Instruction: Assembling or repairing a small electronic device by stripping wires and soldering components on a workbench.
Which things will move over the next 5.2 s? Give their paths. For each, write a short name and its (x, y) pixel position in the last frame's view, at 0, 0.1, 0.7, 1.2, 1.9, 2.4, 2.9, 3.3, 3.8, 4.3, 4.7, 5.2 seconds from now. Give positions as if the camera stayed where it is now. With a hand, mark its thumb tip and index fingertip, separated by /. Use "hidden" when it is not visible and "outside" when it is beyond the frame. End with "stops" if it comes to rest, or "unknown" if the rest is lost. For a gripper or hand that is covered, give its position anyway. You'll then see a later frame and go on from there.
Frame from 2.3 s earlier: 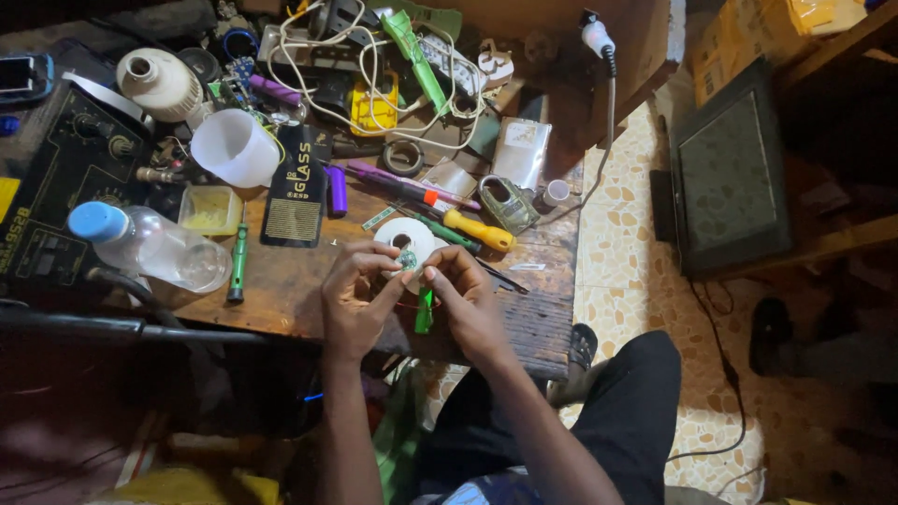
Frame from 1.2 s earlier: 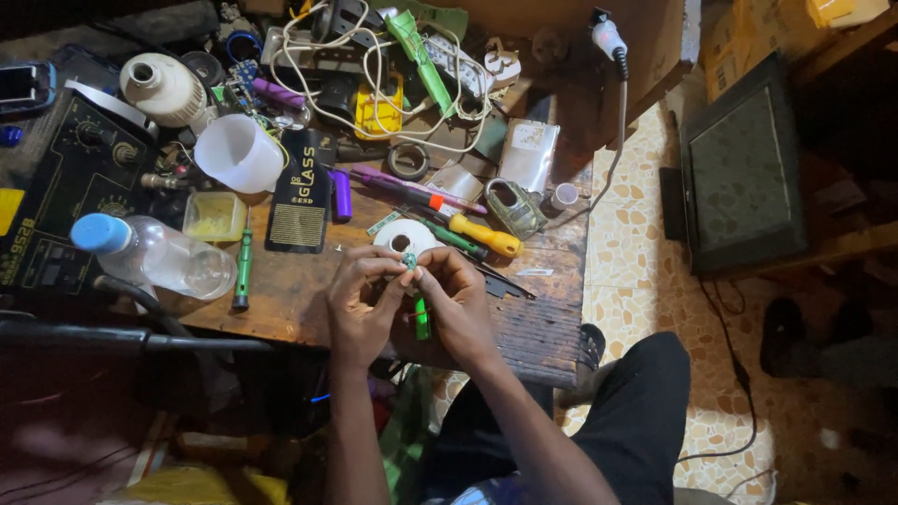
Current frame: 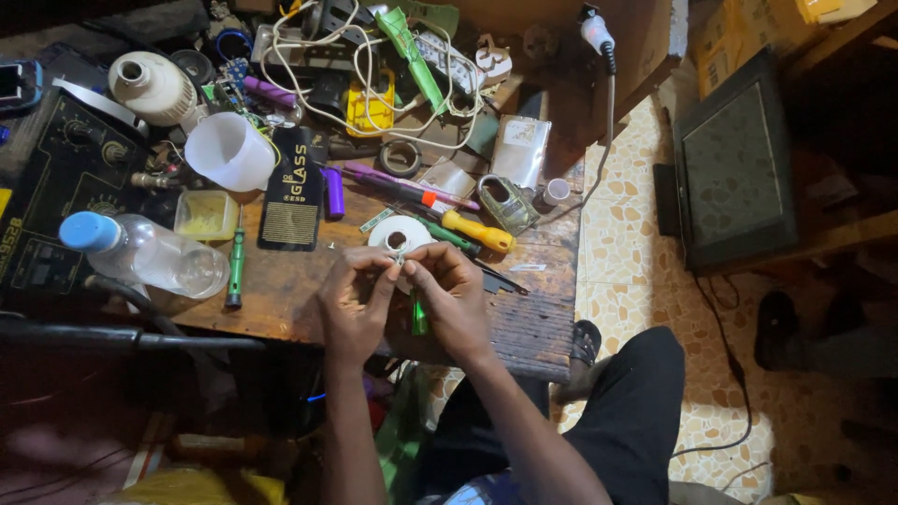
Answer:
green battery with wires: (418, 316) (418, 317) (399, 312) (398, 309) (407, 299) (407, 301) (399, 308) stops
white-handled soldering iron: (596, 32) (596, 32) (596, 32) (596, 32) (596, 32) (596, 32) (596, 32) (610, 60) (688, 78) (552, 380) (477, 418) (475, 415)
left hand: (398, 262)/(392, 265) (392, 262)/(387, 265) (384, 258)/(383, 258) (390, 256)/(388, 258) (405, 266)/(396, 263) (402, 267)/(395, 265) (377, 270)/(373, 262) (336, 290)/(345, 292) (490, 362)/(498, 364) (582, 404)/(606, 408) (488, 429)/(484, 454) (484, 427)/(480, 447)
right hand: (407, 262)/(409, 255) (402, 264)/(404, 256) (397, 259)/(415, 238) (395, 258)/(414, 236) (410, 264)/(424, 239) (465, 262)/(468, 243) (533, 132)/(598, 70) (599, 57)/(594, 41) (689, 106)/(712, 86) (561, 415)/(577, 384) (557, 372)/(563, 359) (536, 244)/(594, 198)

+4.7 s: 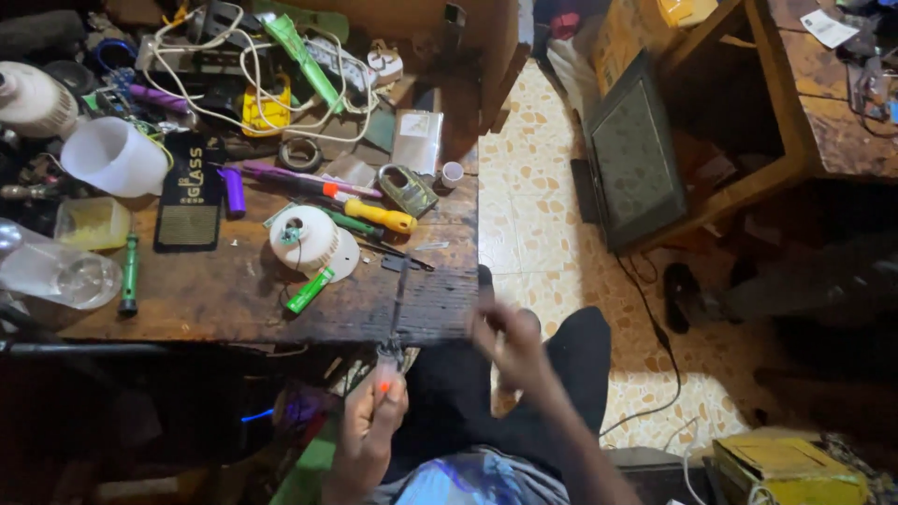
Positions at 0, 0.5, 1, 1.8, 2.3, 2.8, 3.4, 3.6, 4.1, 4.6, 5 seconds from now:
white-handled soldering iron: (386, 376) (392, 381) (376, 378) (369, 384) (371, 388) (374, 394) (376, 394) (375, 388) stops
small metal blade: (431, 245) hidden hidden (465, 283) (417, 291) hidden hidden hidden hidden hidden hidden
left hand: (398, 384)/(396, 411) (401, 390)/(401, 412) (386, 384)/(389, 406) (376, 391)/(369, 420) (374, 394)/(374, 423) (381, 396)/(383, 393) (385, 396)/(385, 403) (374, 396)/(390, 401) (389, 395)/(382, 400) (393, 399)/(383, 390) (383, 398)/(386, 402)
right hand: (460, 326)/(465, 314) (437, 216)/(487, 171) (435, 223)/(474, 181) (473, 277)/(475, 279) (425, 296)/(422, 295) (439, 289)/(431, 294) (428, 292)/(425, 293) (423, 293)/(421, 294) (425, 305)/(424, 307) stops

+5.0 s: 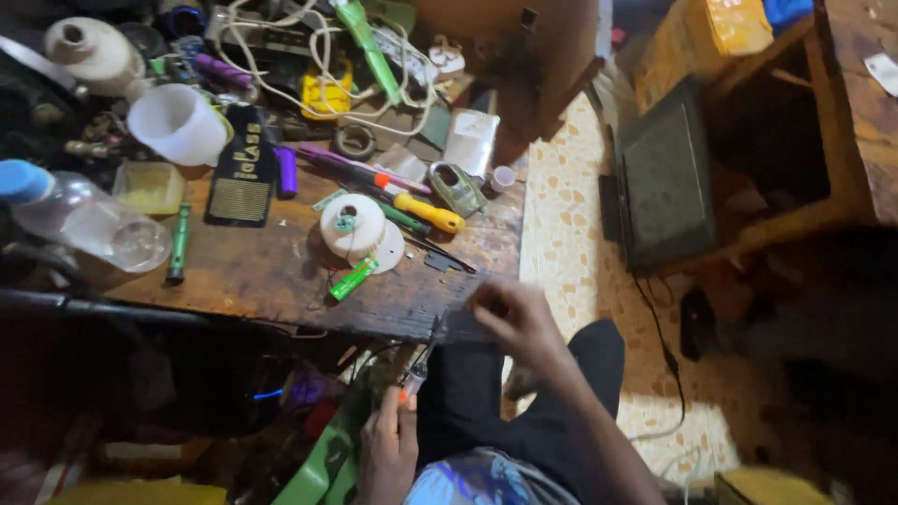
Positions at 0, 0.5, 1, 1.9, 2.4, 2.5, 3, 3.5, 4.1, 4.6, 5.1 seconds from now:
white-handled soldering iron: (410, 387) (410, 384) (412, 385) (563, 350) (606, 334) (604, 332) (603, 329) (554, 345) (495, 362) (469, 352) (491, 289)
left hand: (411, 399)/(411, 403) (413, 406)/(401, 384) (413, 397)/(419, 399) (574, 368)/(574, 343) (398, 282)/(411, 258) (397, 278)/(409, 257) (389, 264)/(399, 260) (460, 349)/(457, 353) (447, 361)/(444, 352) (438, 359)/(436, 358) (359, 297)/(361, 303)
right hand: (473, 312)/(473, 315) (479, 309)/(476, 310) (481, 243)/(481, 229) (598, 367)/(581, 349) (634, 344)/(611, 325) (630, 341)/(607, 322) (629, 341)/(607, 324) (613, 372)/(564, 335) (479, 399)/(487, 390) (458, 376)/(470, 380) (481, 304)/(488, 278)

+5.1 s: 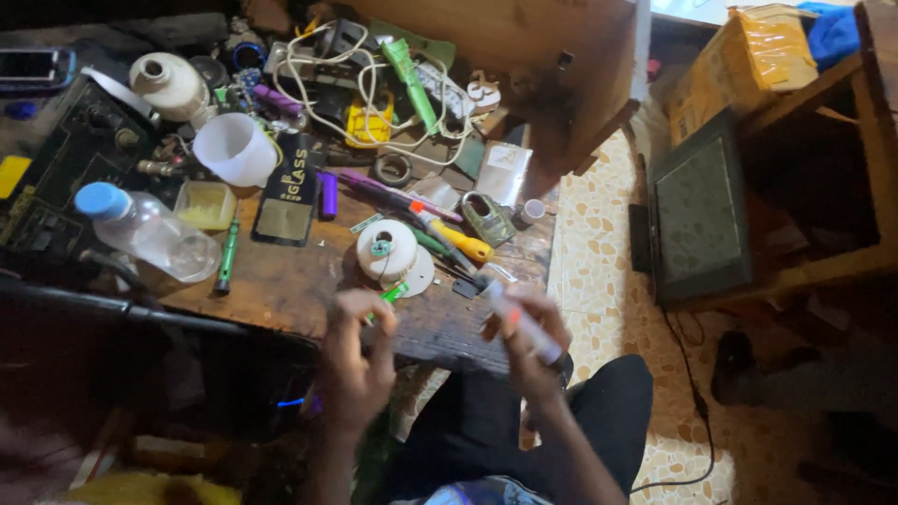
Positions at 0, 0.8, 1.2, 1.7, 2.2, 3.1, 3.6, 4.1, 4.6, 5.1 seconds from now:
white-handled soldering iron: (514, 314) (501, 280) (499, 276) (496, 275) (494, 276) (495, 274) (494, 275) (501, 278) (498, 279) (494, 276)
left hand: (388, 315)/(389, 321) (365, 246)/(364, 253) (368, 244)/(365, 250) (372, 242)/(370, 250) (373, 241)/(371, 251) (372, 242)/(371, 251) (358, 240)/(356, 250) (348, 241)/(344, 251) (358, 244)/(356, 251) (361, 243)/(360, 250)
right hand: (504, 328)/(511, 303) (502, 288)/(500, 274) (502, 283)/(497, 271) (499, 284)/(493, 270) (498, 285)/(493, 270) (496, 284)/(492, 270) (496, 284)/(493, 269) (506, 288)/(501, 274) (502, 289)/(496, 275) (496, 287)/(494, 272)

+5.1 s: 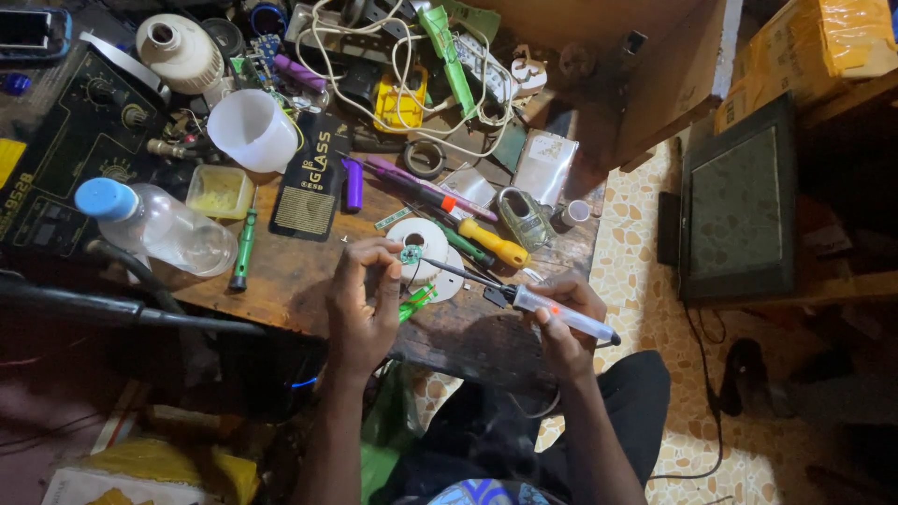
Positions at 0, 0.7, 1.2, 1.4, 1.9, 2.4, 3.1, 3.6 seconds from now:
white-handled soldering iron: (544, 307) (547, 310) (549, 310) (557, 317) (694, 285) (695, 96) (704, 57) (704, 57)
left hand: (396, 260)/(394, 267) (396, 261)/(394, 267) (391, 260)/(389, 267) (375, 257)/(373, 264) (338, 249)/(338, 258) (342, 256)/(343, 260) (363, 247)/(351, 257) (361, 244)/(351, 263)
right hand: (540, 310)/(534, 288) (543, 312)/(537, 293) (546, 314)/(539, 294) (551, 317)/(545, 297) (676, 276)/(672, 253) (668, 91)/(682, 84) (510, 236)/(514, 220) (511, 322)/(504, 306)

